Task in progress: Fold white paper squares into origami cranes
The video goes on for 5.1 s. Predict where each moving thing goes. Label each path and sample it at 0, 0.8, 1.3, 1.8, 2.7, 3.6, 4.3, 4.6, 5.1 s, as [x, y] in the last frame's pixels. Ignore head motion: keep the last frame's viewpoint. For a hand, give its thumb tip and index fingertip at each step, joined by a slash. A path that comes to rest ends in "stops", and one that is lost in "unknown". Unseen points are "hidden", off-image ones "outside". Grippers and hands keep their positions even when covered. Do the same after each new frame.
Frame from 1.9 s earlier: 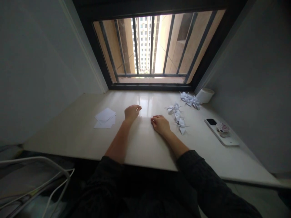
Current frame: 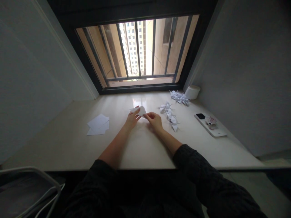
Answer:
right hand: [145, 115]/[145, 117] [147, 110]/[147, 107] [147, 111]/[146, 107] [145, 111]/[146, 106] [145, 111]/[146, 107] [144, 110]/[146, 108] [142, 111]/[142, 115] [142, 112]/[143, 117] [140, 114]/[142, 118]

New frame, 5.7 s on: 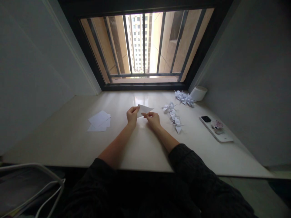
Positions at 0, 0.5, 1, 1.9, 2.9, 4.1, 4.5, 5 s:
white paper square: [144, 110] [146, 107] [146, 107] [144, 107] [144, 105] [142, 107] [142, 106] [146, 104]
left hand: [139, 107]/[139, 110] [143, 107]/[143, 106] [145, 110]/[143, 111] [142, 109]/[141, 111] [144, 111]/[144, 112] [135, 104]/[134, 105] [133, 104]/[132, 105] [138, 106]/[134, 109]
right hand: [142, 113]/[144, 118] [145, 111]/[146, 116] [146, 111]/[147, 115] [156, 106]/[152, 111] [150, 109]/[149, 110] [142, 113]/[143, 117] [144, 113]/[143, 116] [152, 107]/[151, 111]

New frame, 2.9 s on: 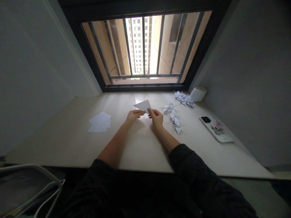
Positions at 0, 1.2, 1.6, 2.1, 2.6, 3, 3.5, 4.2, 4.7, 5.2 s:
left hand: [144, 112]/[144, 113] [135, 105]/[134, 106] [134, 104]/[132, 106] [138, 107]/[134, 110] [135, 106]/[134, 109] [133, 105]/[134, 108] [140, 108]/[139, 104] [141, 109]/[139, 105] [138, 106]/[139, 108] [139, 107]/[140, 108]
right hand: [150, 109]/[149, 111] [142, 114]/[143, 118] [144, 113]/[144, 117] [152, 108]/[151, 111] [151, 109]/[150, 112] [151, 108]/[150, 113] [149, 110]/[149, 112] [149, 110]/[148, 113] [145, 112]/[150, 103] [151, 108]/[151, 104]

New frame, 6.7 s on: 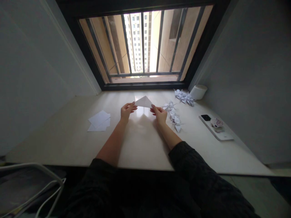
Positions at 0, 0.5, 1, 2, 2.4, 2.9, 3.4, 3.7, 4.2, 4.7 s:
white paper square: [144, 102] [145, 103] [143, 104] [144, 109] [144, 109] [143, 110] [143, 109] [147, 110] [147, 112] [142, 108]
left hand: [134, 103]/[135, 105] [136, 104]/[135, 107] [138, 104]/[135, 102] [143, 108]/[143, 104] [142, 107]/[141, 103] [142, 108]/[141, 105] [141, 107]/[141, 106] [144, 108]/[144, 108] [144, 108]/[145, 110] [138, 104]/[138, 106]
right hand: [153, 106]/[153, 108] [154, 105]/[154, 108] [151, 106]/[153, 110] [149, 108]/[149, 106] [149, 108]/[149, 106] [148, 109]/[148, 107] [148, 108]/[156, 101] [146, 110]/[147, 112] [146, 110]/[146, 113] [144, 111]/[144, 113]

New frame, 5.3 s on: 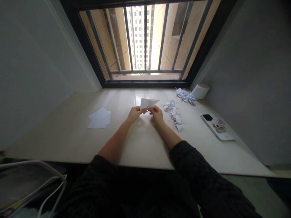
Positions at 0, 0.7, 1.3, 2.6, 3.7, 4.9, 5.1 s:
left hand: [147, 109]/[147, 110] [145, 110]/[144, 112] [144, 110]/[143, 112] [143, 110]/[142, 111] [143, 106]/[143, 107] [139, 104]/[138, 108] [138, 103]/[137, 107]
right hand: [149, 108]/[151, 111] [154, 105]/[153, 108] [155, 104]/[154, 108] [151, 106]/[154, 101] [145, 109]/[145, 111] [154, 104]/[155, 104] [154, 104]/[155, 104]

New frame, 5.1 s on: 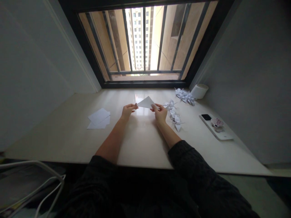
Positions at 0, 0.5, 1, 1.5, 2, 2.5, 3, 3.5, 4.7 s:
white paper square: [147, 103] [146, 103] [145, 105] [139, 103] [143, 106] [145, 103] [145, 103] [145, 104] [146, 105]
left hand: [138, 103]/[137, 108] [136, 103]/[136, 102] [141, 106]/[140, 102] [134, 102]/[134, 102] [136, 104]/[135, 105] [139, 103]/[138, 106] [140, 104]/[137, 101] [139, 104]/[138, 103] [141, 106]/[139, 108]
right hand: [153, 105]/[154, 104] [151, 105]/[153, 103] [149, 106]/[151, 103] [143, 112]/[146, 110] [151, 105]/[151, 107] [154, 103]/[153, 107] [153, 105]/[155, 104] stops

